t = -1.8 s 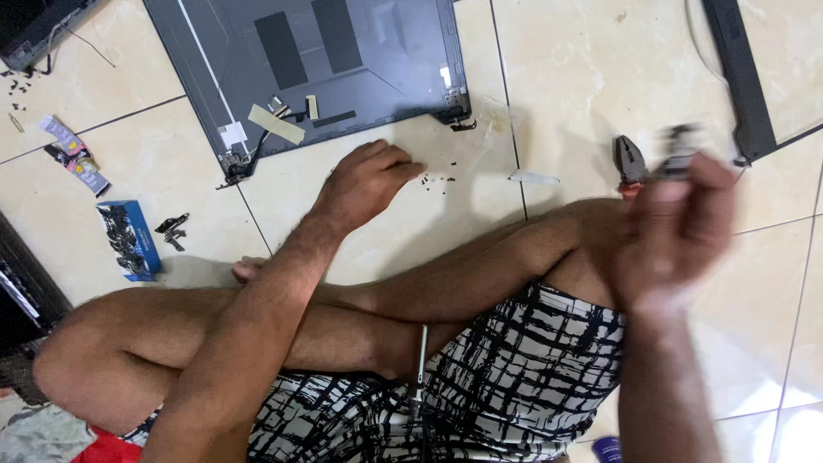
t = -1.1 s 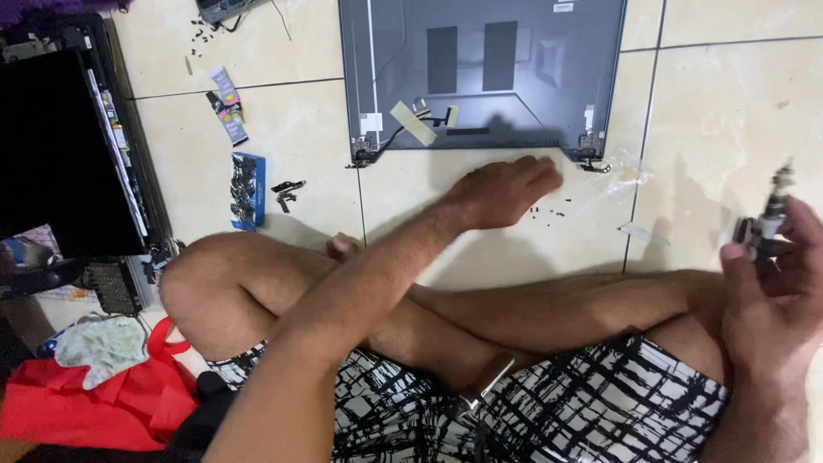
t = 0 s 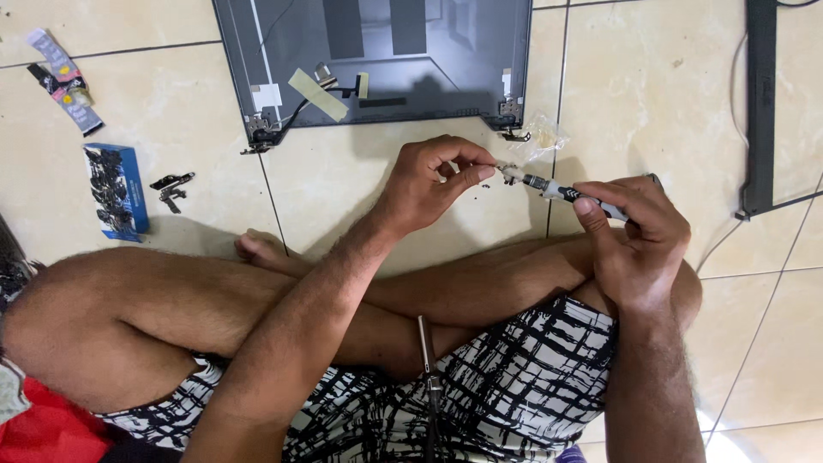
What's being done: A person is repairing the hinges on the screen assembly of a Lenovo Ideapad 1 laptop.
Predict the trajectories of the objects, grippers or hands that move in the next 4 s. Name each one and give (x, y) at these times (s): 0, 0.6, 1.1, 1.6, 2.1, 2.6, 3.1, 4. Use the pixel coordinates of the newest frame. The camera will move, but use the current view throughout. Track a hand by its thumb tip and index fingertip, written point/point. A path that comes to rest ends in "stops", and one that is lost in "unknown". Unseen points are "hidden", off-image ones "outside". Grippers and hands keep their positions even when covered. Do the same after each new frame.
black and grey precision screwdriver: (574, 195) (569, 196) (568, 191) (598, 169) (563, 111) (555, 110) (526, 103) (537, 96)
tiny screw: (498, 167) (492, 175) (473, 162) hidden hidden hidden hidden hidden
left hand: (490, 170)/(490, 164) (486, 175)/(488, 176) (466, 143)/(466, 151) (481, 135)/(480, 131) (471, 118)/(505, 111) stops
right hand: (578, 197)/(583, 186) (573, 198)/(580, 189) (582, 189)/(585, 187) (604, 168)/(607, 164) (566, 104)/(572, 107) (558, 105)/(563, 109) (546, 104)/(545, 96) (551, 117)/(524, 50)

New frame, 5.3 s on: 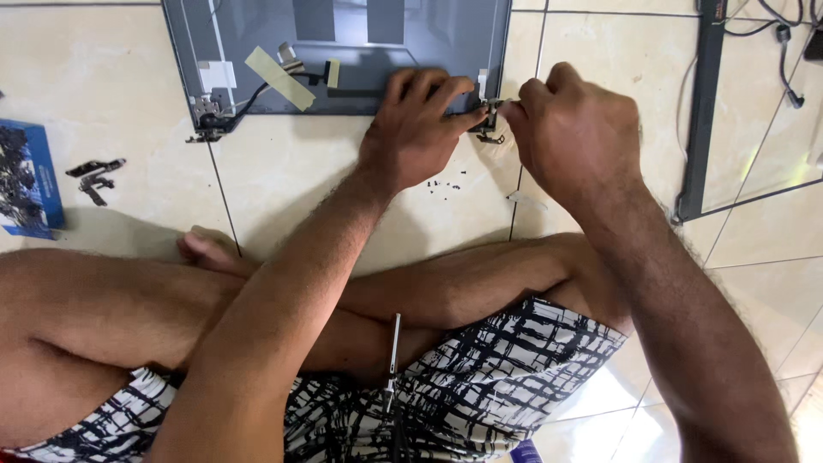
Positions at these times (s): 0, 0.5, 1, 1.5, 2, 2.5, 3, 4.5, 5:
black and grey precision screwdriver: (509, 102) (510, 102) (511, 103) (507, 104) (504, 105) (567, 143) (562, 156) (499, 122) (502, 117)
left hand: (450, 113)/(482, 114) (445, 123)/(483, 112) (446, 134)/(481, 123) (469, 111)/(478, 121) (442, 192)/(440, 182) (436, 171)/(441, 182) (471, 124)/(477, 125) (428, 130)/(482, 95) (429, 121)/(477, 84)
right hand: (505, 98)/(537, 107) (514, 106)/(534, 105) (526, 112)/(538, 102) (511, 113)/(533, 111) (518, 108)/(535, 110) (556, 142)/(572, 129) (551, 155)/(564, 141) (518, 123)/(508, 121) (498, 114)/(503, 94)

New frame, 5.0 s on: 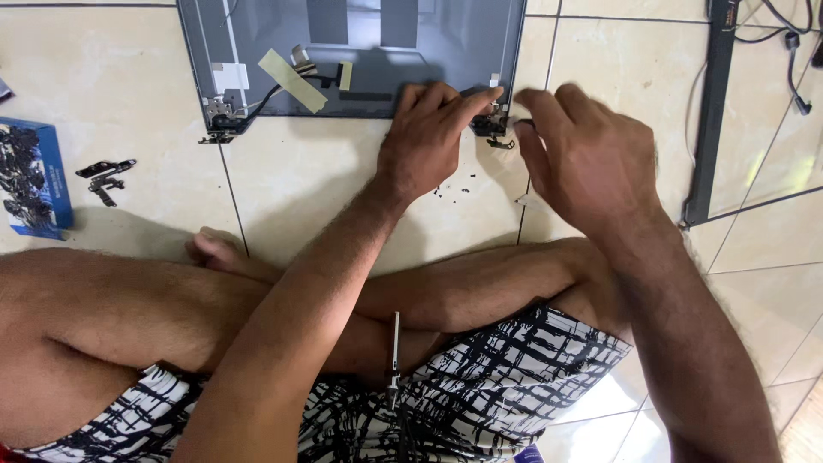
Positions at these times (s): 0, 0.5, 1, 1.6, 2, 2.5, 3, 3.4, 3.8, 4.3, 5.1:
black and grey precision screwdriver: (522, 122) (528, 123) (527, 120) (524, 125) (515, 126) (512, 120) (515, 121) (518, 122) (517, 119) (615, 121) (549, 227)
left hand: (444, 124)/(495, 89) (449, 121)/(497, 88) (454, 120)/(497, 91) (454, 123)/(498, 84) (467, 148)/(481, 129) (444, 181)/(453, 195) (411, 124)/(407, 133) (410, 144)/(401, 155) (410, 142)/(401, 153) (429, 151)/(416, 158) (465, 167)/(456, 162)
right hand: (518, 119)/(523, 99) (524, 129)/(526, 89) (546, 132)/(516, 71) (520, 132)/(512, 84) (516, 113)/(525, 98) (520, 117)/(541, 128) (547, 128)/(537, 118) (526, 123)/(543, 114) (527, 129)/(539, 123) (601, 124)/(622, 115) (539, 229)/(555, 216)

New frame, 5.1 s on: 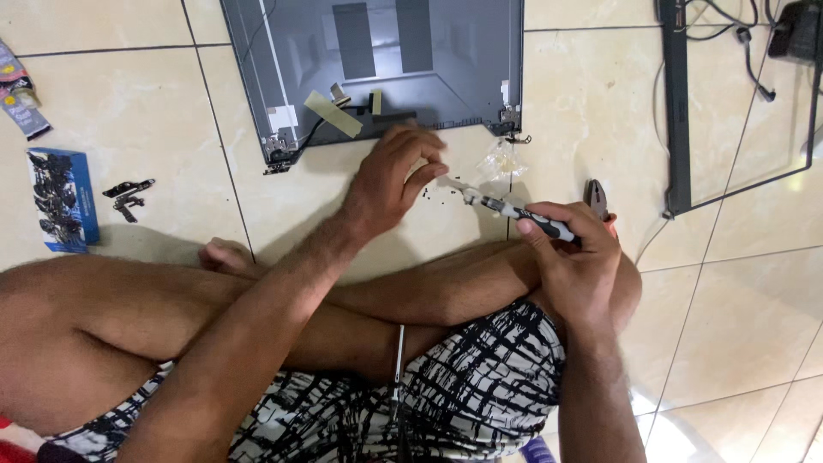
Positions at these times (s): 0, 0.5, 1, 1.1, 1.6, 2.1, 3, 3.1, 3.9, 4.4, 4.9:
black and grey precision screwdriver: (525, 216) (509, 229) (494, 231) (481, 220) (301, 145) (278, 139) (253, 137) (249, 144) hidden hidden hidden
tiny screw: (445, 176) (431, 196) (429, 190) (418, 189) hidden hidden hidden hidden hidden hidden hidden
left hand: (445, 166)/(437, 162) (425, 189)/(431, 193) (423, 187)/(429, 195) (409, 184)/(421, 195) (254, 141)/(265, 145) (280, 142)/(264, 125) (281, 140)/(257, 112) (267, 145)/(251, 124) (428, 229)/(428, 240) (394, 203)/(389, 212) (425, 193)/(415, 207)
right hand: (516, 219)/(530, 206) (500, 234)/(515, 218) (495, 231)/(507, 221) (485, 228)/(496, 215) (307, 147)/(306, 140) (279, 138)/(282, 132) (256, 128)/(229, 106) (239, 136)/(254, 122) (277, 112)/(239, 101) (305, 131)/(249, 107) (292, 123)/(229, 101)

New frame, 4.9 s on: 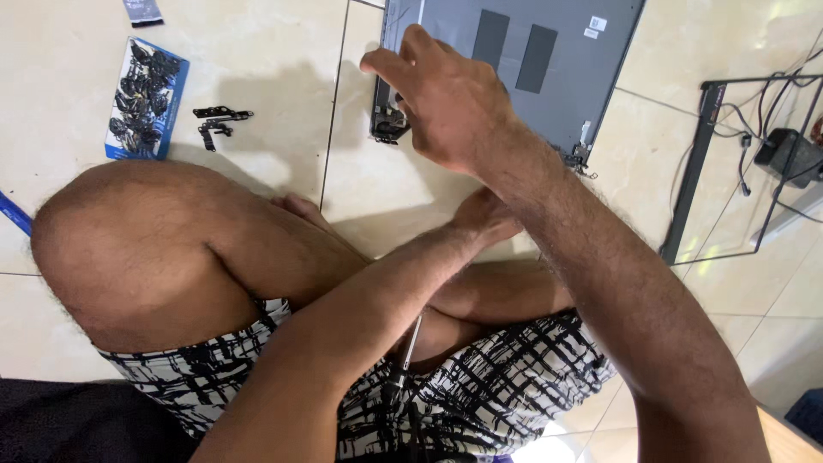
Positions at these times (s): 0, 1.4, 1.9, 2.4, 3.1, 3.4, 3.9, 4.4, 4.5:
black and grey precision screwdriver: hidden (512, 139) (504, 126) (497, 109) (396, 123) (375, 118) (357, 116) (368, 119) (378, 115)
tiny screw: hidden (411, 95) (412, 85) (400, 78) hidden hidden hidden hidden hidden
left hand: (498, 199)/(494, 210) (411, 91)/(406, 68) (415, 97)/(410, 65) (397, 91)/(400, 60) (342, 104)/(366, 108) (351, 103)/(369, 115) (348, 112)/(378, 101) (349, 103)/(363, 99) (351, 102)/(366, 99)
right hand: (415, 101)/(372, 61) (511, 133)/(510, 128) (511, 125)/(512, 118) (493, 113)/(504, 100) (399, 120)/(396, 119) (378, 119)/(384, 116) (351, 106)/(364, 99) (374, 118)/(346, 88) (381, 109)/(356, 76)

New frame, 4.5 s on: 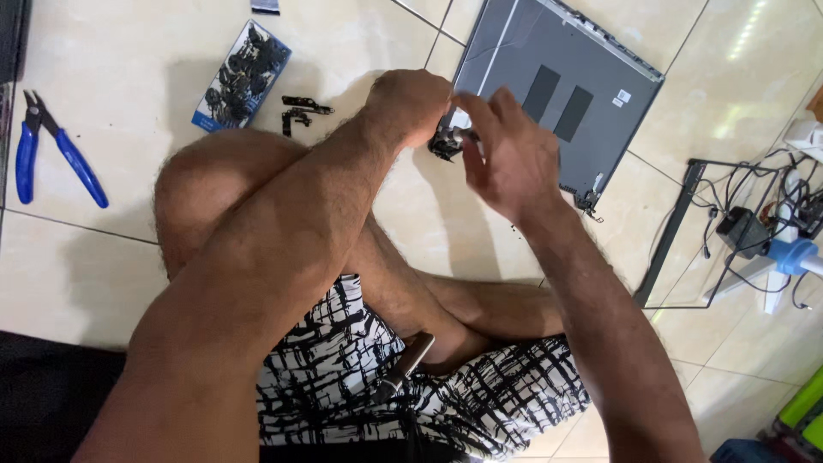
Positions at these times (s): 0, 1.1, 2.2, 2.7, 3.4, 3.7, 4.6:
black and grey precision screwdriver: (467, 135) (612, 253) (544, 207) (598, 204) (594, 169) (593, 166) (498, 151)
left hand: (421, 119)/(433, 119) (438, 126)/(451, 117) (527, 176)/(523, 186) (541, 150)/(541, 145) (528, 120)/(527, 126) (529, 113)/(527, 121) (437, 129)/(438, 136)
right hand: (467, 131)/(461, 100) (607, 245)/(611, 247) (522, 187)/(529, 182) (584, 170)/(582, 149) (603, 162)/(590, 157) (602, 160)/(592, 156) (498, 151)/(501, 148)

